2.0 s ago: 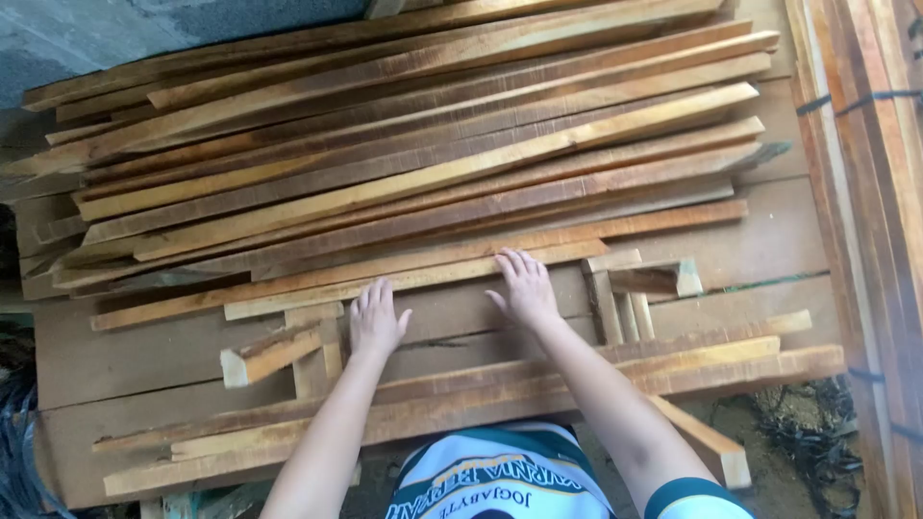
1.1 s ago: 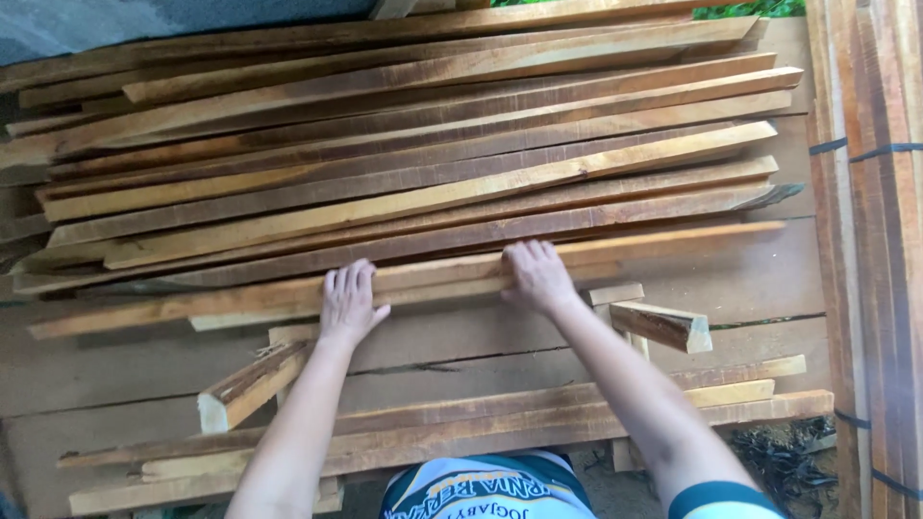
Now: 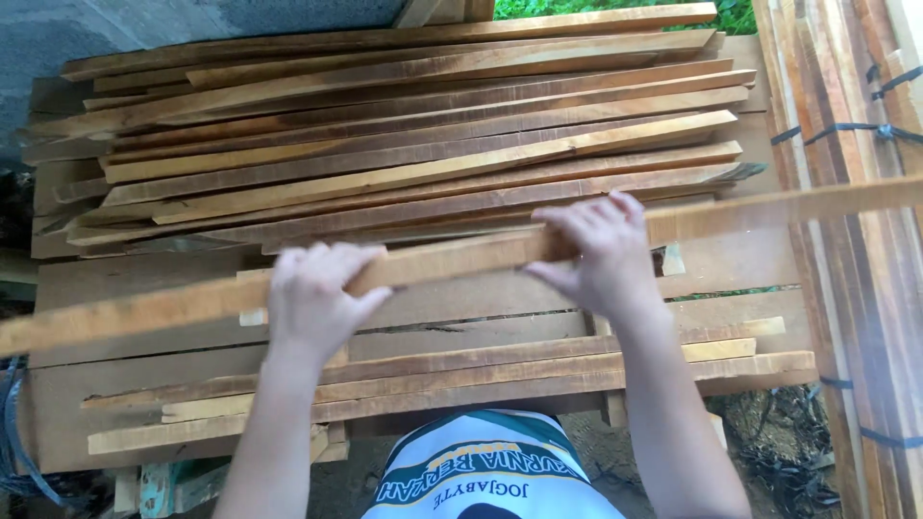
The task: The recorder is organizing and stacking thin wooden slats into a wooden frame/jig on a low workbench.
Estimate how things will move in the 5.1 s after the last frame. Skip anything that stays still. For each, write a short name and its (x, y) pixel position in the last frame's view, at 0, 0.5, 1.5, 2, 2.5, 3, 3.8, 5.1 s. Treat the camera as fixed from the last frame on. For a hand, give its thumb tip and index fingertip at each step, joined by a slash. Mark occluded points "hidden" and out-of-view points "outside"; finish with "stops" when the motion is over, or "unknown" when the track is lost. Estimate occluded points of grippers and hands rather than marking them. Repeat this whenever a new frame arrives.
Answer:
long orange wooden slat: (461, 257) (448, 325) (450, 334) (451, 337) (450, 337) (452, 333) (447, 336) (450, 383)
left hand: (386, 294)/(380, 256) (432, 342)/(429, 320) (447, 373)/(421, 320) (445, 377)/(425, 328) (447, 375)/(428, 327) (458, 403)/(433, 334) (436, 406)/(431, 336) (437, 384)/(422, 353)
right hand: (530, 269)/(533, 216) (489, 335)/(492, 308) (482, 339)/(496, 322) (479, 342)/(484, 324) (479, 342)/(489, 325) (464, 342)/(492, 329) (462, 345)/(492, 336) (474, 384)/(500, 379)

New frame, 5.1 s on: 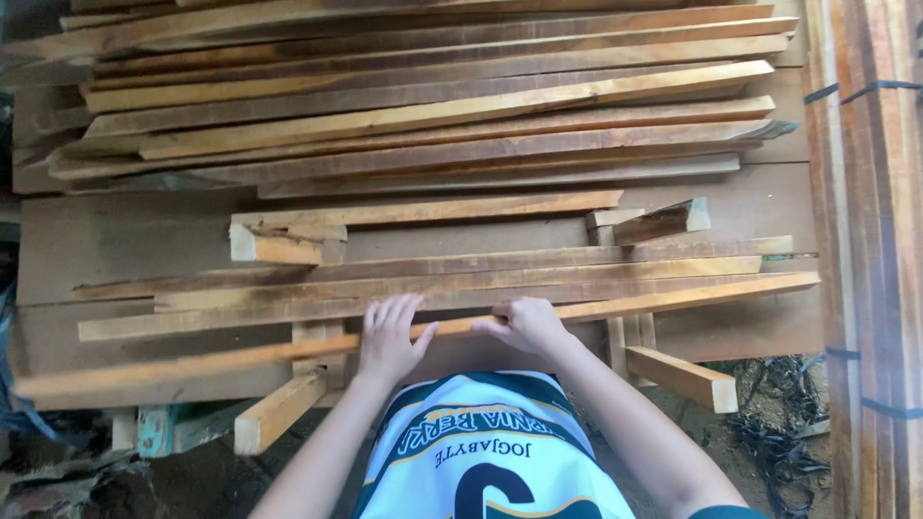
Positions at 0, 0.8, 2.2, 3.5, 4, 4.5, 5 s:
long orange wooden slat: (450, 327) (459, 341) stops
tapered slat with bark edge: (444, 264) (444, 264) (452, 281) (451, 260) stops
shorter yellow wooden slat: (459, 283) (459, 283) (470, 295) (469, 304) stops
long pale tan wooden slat: (453, 300) (453, 300) (466, 310) (465, 323) (467, 323) (462, 323) (459, 324)
left hand: (437, 327)/(424, 296) (441, 354)/(434, 335) (440, 355)/(424, 299) (438, 355)/(430, 301) (438, 354)/(432, 301) (435, 353)/(431, 301) (449, 297)/(433, 262)
right hand: (475, 327)/(501, 327) (477, 342)/(487, 326) (454, 300)/(484, 287) (456, 313)/(485, 307) (462, 311)/(484, 296) (452, 308)/(482, 304) (484, 265)/(489, 248)

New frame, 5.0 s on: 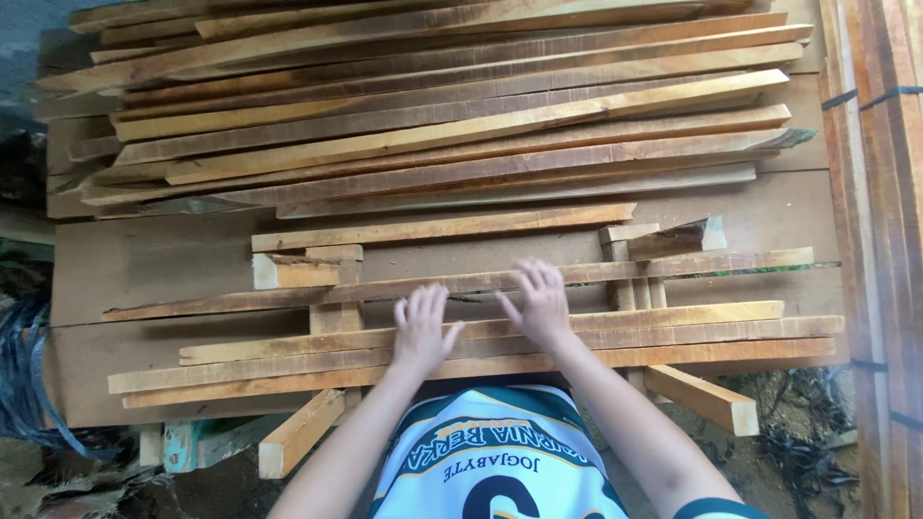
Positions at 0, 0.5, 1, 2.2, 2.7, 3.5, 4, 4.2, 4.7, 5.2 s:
brown slat with dark pointed tips: (464, 170) (464, 170) (451, 172) (465, 358) (470, 378) (472, 379) (475, 374) (474, 378) (468, 375) (466, 380)
left hand: (462, 325)/(445, 290) (408, 214)/(392, 180) (384, 194)/(377, 167) (451, 381)/(449, 347) (449, 398)/(450, 363) (462, 397)/(459, 370) (455, 390)/(458, 369) (454, 390)/(458, 370) (457, 395)/(458, 370) (465, 400)/(461, 373)
right hand: (497, 293)/(502, 276) (507, 203)/(518, 174) (524, 180)/(526, 151) (503, 376)/(504, 344) (503, 392)/(505, 367) (499, 397)/(502, 372) (501, 394)/(500, 369) (486, 383)/(494, 345) (475, 343)/(491, 327) (487, 398)/(497, 369)

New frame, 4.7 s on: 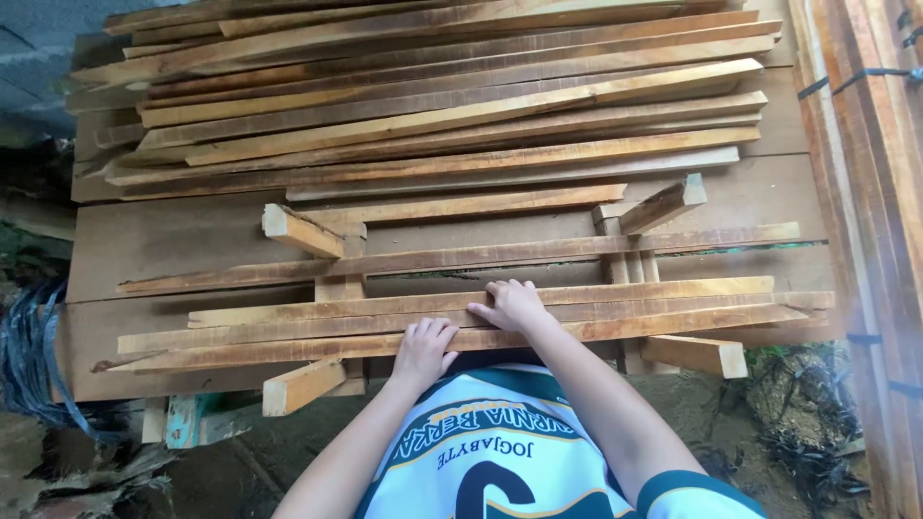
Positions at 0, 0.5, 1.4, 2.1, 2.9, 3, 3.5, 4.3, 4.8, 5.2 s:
long golden-brown wooden slat: (440, 163) (440, 163) (440, 163) (440, 163) (440, 163) (440, 163) (443, 164) (473, 289) (467, 301) (469, 321)
left hand: (453, 356)/(454, 331) (460, 358)/(457, 332) (462, 348)/(464, 321) (458, 347)/(460, 325) (451, 248)/(452, 255) (435, 197)/(430, 191) (396, 169)/(392, 148) (421, 308)/(420, 282) (433, 317)/(429, 294) (435, 333)/(427, 322)
right hand: (471, 305)/(488, 295) (480, 350)/(491, 326) (494, 345)/(495, 319) (462, 306)/(496, 300) (473, 235)/(476, 237) (479, 193)/(491, 187) (497, 160)/(496, 132) (534, 295)/(544, 269) (517, 316)/(525, 289) (514, 330)/(532, 317)

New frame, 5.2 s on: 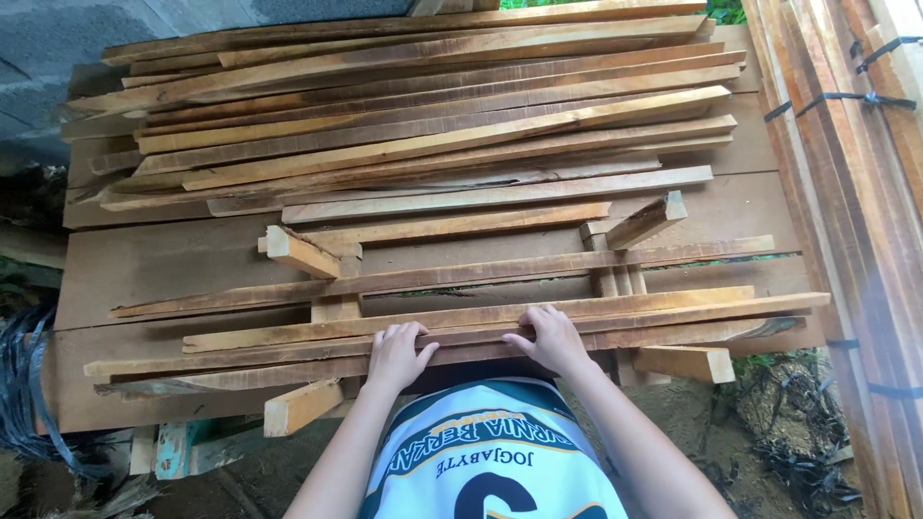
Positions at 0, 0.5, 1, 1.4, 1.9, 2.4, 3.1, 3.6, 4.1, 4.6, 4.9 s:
long golden-brown wooden slat: (464, 334) (468, 328) (469, 326) (475, 328) (468, 324) (463, 325) (468, 325) (472, 315) stops
tapered slat with bark edge: (454, 274) (454, 274) (454, 274) (454, 274) (454, 274) (454, 274) (454, 274) (454, 274) (463, 277) (468, 294) (465, 307)
left hand: (433, 348)/(424, 337) (440, 354)/(429, 328) (436, 349)/(427, 320) (442, 365)/(429, 326) (440, 363)/(429, 322) (439, 367)/(430, 324) (453, 364)/(447, 321) (449, 366)/(445, 323) (454, 363)/(446, 320) (454, 360)/(446, 317) (460, 334)/(434, 292)
right hand: (509, 341)/(525, 327) (506, 340)/(511, 320) (500, 333)/(509, 313) (496, 350)/(506, 315) (498, 354)/(502, 309) (481, 336)/(496, 296) (456, 325)/(491, 316) (465, 293)/(474, 259) (465, 279)/(473, 266) (463, 301)/(471, 284) (468, 307)/(472, 296)

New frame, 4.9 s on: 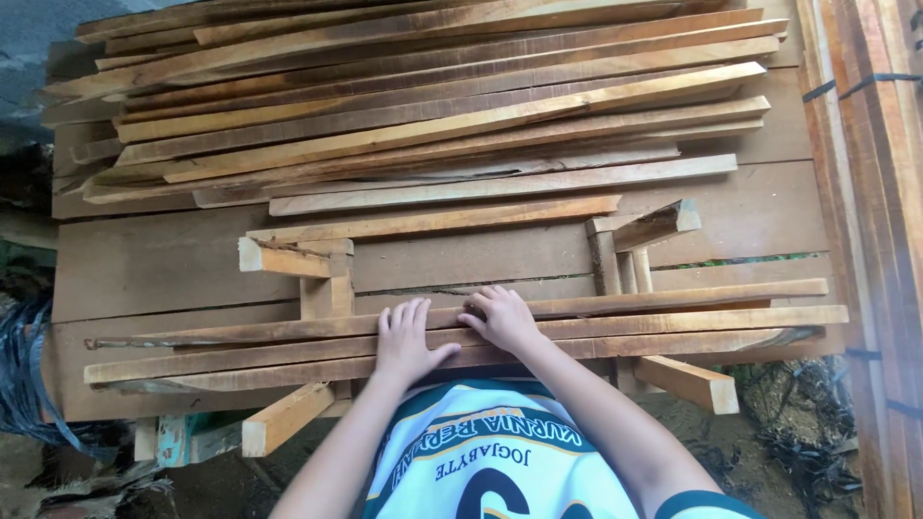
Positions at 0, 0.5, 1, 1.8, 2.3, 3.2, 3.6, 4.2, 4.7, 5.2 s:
tapered slat with bark edge: (461, 316) (458, 319) (455, 321) (454, 317) (453, 316) (454, 318) (456, 318) (463, 348) (469, 361) (469, 361)
left hand: (454, 348)/(428, 302) (450, 359)/(425, 315) (447, 356)/(431, 318) (451, 358)/(428, 307) (440, 350)/(427, 316) (444, 369)/(427, 310) (447, 366)/(430, 308) (442, 366)/(440, 341) (441, 379)/(442, 354) (458, 374)/(455, 355)
right hand: (463, 320)/(468, 307) (467, 325)/(476, 311) (465, 334)/(467, 313) (460, 321)/(466, 308) (464, 327)/(468, 309) (468, 323)/(475, 308) (468, 324)/(477, 306) (485, 364)/(485, 338) (471, 367)/(478, 338) (454, 335)/(483, 319)

